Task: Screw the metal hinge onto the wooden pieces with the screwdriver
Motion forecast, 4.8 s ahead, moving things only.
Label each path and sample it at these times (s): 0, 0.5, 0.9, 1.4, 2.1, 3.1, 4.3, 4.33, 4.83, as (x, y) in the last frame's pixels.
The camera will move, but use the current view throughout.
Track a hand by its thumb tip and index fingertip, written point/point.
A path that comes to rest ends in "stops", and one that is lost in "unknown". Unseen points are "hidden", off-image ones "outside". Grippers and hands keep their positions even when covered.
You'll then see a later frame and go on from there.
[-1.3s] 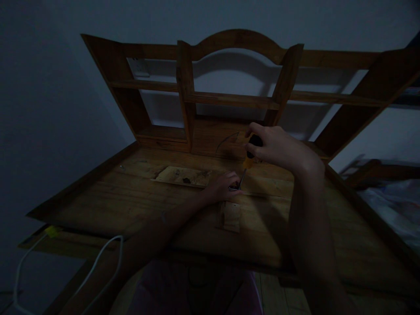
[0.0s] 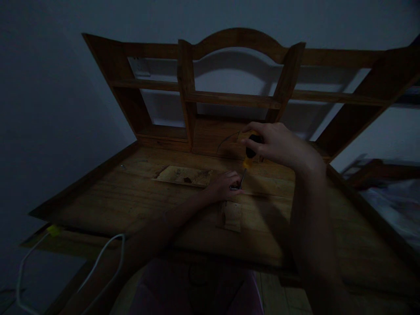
yellow and black screwdriver: (247, 161) (246, 160) (247, 160) (246, 160) (248, 160) (246, 159) (277, 110) (278, 107) (288, 184)
right hand: (244, 141)/(244, 137) (250, 145)/(243, 136) (243, 144)/(245, 136) (248, 143)/(244, 134) (247, 141)/(248, 135) (243, 149)/(240, 129) (284, 106)/(298, 86) (286, 104)/(300, 84) (305, 197)/(302, 197)

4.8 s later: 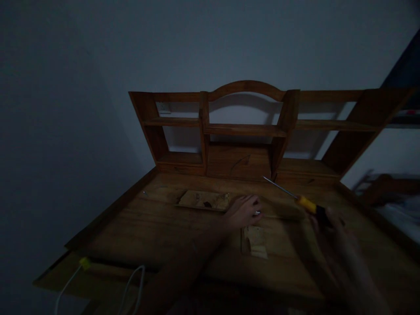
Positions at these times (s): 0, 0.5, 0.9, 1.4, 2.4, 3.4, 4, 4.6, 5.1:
yellow and black screwdriver: (306, 205) (316, 239) (307, 239) (305, 239) (303, 244) (304, 245) (299, 245) (298, 243) (277, 233)
left hand: (263, 215)/(260, 211) (254, 199)/(255, 199) (258, 207)/(256, 204) (257, 215)/(260, 210) (257, 215)/(265, 208) (242, 186)/(248, 190) (245, 220)/(249, 214) (249, 220)/(248, 217) (248, 221)/(249, 212)
right hand: (326, 217)/(323, 218) (301, 240)/(301, 241) (295, 237)/(297, 246) (294, 237)/(293, 243) (294, 244)/(295, 253) (293, 242)/(294, 250) (291, 244)/(292, 252) (289, 244)/(291, 253) (265, 250)/(271, 233)

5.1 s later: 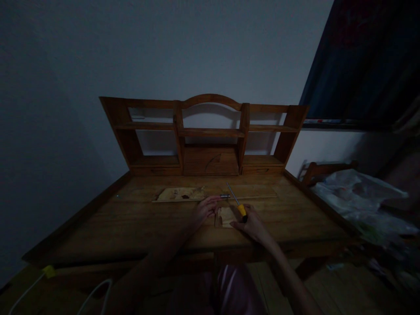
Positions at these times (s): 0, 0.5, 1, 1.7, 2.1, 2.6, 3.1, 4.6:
yellow and black screwdriver: (241, 209) (234, 210) (237, 202) (236, 200) (238, 197) stops
small wooden block: (226, 217) (224, 217) (229, 209) stops
right hand: (233, 223)/(238, 210) (231, 227)/(229, 209) (234, 218)/(232, 205) (232, 215)/(230, 202) (233, 212)/(231, 198) (233, 211)/(231, 199) (233, 210)/(231, 200) (233, 208)/(234, 200)

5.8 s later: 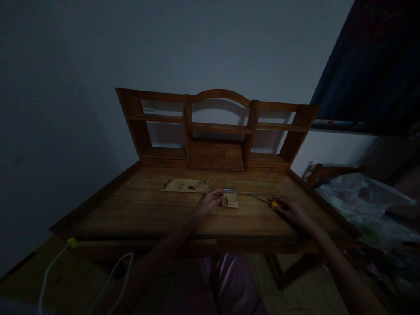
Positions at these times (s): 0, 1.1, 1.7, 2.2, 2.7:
right hand: (275, 207)/(272, 200) (233, 191)/(234, 199) stops

